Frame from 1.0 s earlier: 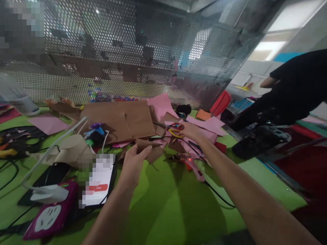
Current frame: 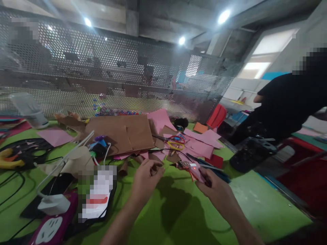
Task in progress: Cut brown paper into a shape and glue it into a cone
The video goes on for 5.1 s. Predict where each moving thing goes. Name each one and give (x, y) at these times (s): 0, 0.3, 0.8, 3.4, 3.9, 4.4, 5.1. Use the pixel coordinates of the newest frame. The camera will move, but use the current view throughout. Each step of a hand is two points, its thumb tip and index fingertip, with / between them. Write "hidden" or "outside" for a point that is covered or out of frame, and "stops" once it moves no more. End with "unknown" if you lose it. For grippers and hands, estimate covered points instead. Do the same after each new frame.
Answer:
brown paper piece (cone): (156, 163) (157, 163) (158, 166) hidden hidden (147, 210) (156, 157)
pink hot glue gun: (195, 170) (194, 171) (195, 172) (214, 181) stops
left hand: (162, 168)/(163, 167) (164, 173)/(165, 170) (166, 174)/(166, 169) unknown
right hand: (197, 180)/(197, 174) (197, 182)/(197, 175) (197, 183)/(198, 178) (216, 188)/(224, 190) outside (146, 168)/(148, 165) (162, 161)/(163, 159)

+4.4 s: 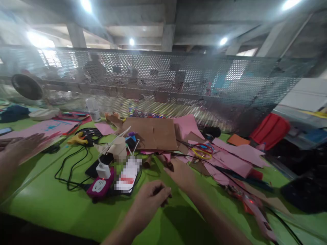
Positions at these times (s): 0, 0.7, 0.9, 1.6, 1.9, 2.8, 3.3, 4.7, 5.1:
brown paper piece (cone): (165, 198) (177, 158) (174, 156) (182, 160) (183, 161) (184, 159) (183, 160) stops
left hand: (170, 188)/(169, 198) (188, 161)/(184, 157) (182, 162)/(181, 159) (184, 163)/(184, 165) (182, 159)/(190, 166) (184, 160)/(184, 167) (184, 164)/(184, 168) (185, 169)/(184, 170) (185, 168)/(186, 165)
right hand: (167, 168)/(169, 166) (183, 165)/(185, 163) (181, 168)/(183, 164) (185, 167)/(183, 165) (182, 168)/(182, 173) (188, 165)/(186, 167) (188, 164)/(186, 167) (186, 167)/(189, 171) (186, 167)/(188, 171)

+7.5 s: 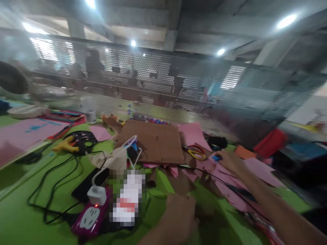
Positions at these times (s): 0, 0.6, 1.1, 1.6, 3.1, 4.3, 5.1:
brown paper piece (cone): (203, 209) (197, 218) (197, 218) (197, 218) (197, 218) (197, 218) hidden
small blue plastic packet: (217, 157) (207, 184) (198, 187) (197, 183) (237, 168) stops
stack of large brown paper: (152, 142) (152, 142) (152, 142) (152, 142) (152, 142) (148, 135) (149, 136)
left hand: (199, 220)/(193, 209) (191, 183)/(188, 162) (189, 186)/(186, 180) (192, 184)/(190, 179) (175, 195)/(175, 178) (167, 185)/(170, 173) (162, 177)/(168, 172)
right hand: (220, 159)/(214, 157) (202, 175)/(201, 174) (208, 173)/(197, 180) (203, 180)/(202, 181) (206, 167)/(202, 159) (167, 153)/(165, 142) (190, 185)/(186, 182)

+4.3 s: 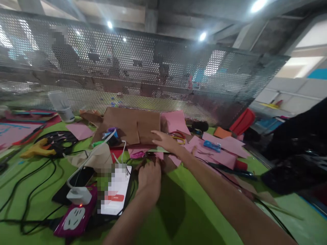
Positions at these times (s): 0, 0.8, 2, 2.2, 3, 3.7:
pink paper sheet: (174, 122) (174, 122) (176, 122) (177, 123) (185, 113) (230, 141)
left hand: (155, 171)/(157, 159) (149, 165)/(155, 159) (165, 178)/(169, 165) (161, 177)/(164, 165) (161, 177)/(161, 164) (198, 174)/(184, 146)
right hand: (153, 142)/(150, 132) (176, 167)/(172, 165) (187, 126)/(188, 124) (186, 125)/(188, 125) (204, 105)/(202, 109) (225, 132)/(249, 141)

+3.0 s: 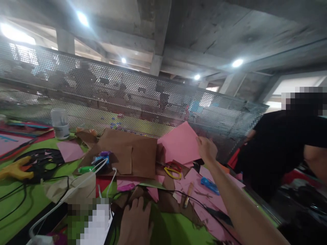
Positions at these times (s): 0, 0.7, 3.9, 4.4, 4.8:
pink paper sheet: (180, 144) (229, 195) hidden (162, 208) outside
pink paper sheet: hidden (186, 166) (178, 145) stops
left hand: (148, 224)/(150, 203) (191, 229)/(176, 186) unknown
right hand: (197, 139)/(196, 142) (217, 179)/(241, 192) (190, 138)/(192, 140) (206, 160)/(205, 149) outside

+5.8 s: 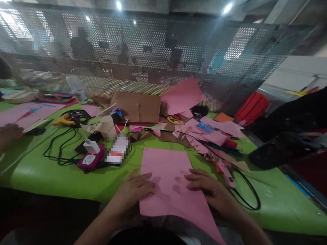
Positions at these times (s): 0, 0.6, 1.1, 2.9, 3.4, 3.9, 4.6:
pink paper sheet: (169, 185) (172, 173) (169, 172) stops
left hand: (147, 196)/(157, 194) (149, 171)/(148, 160) (147, 171)/(150, 161) unknown
right hand: (192, 194)/(187, 189) (194, 174)/(196, 159) (190, 171)/(187, 166) (192, 176)/(185, 169) (193, 177)/(185, 169) (192, 177)/(186, 167) (190, 175)/(185, 168)

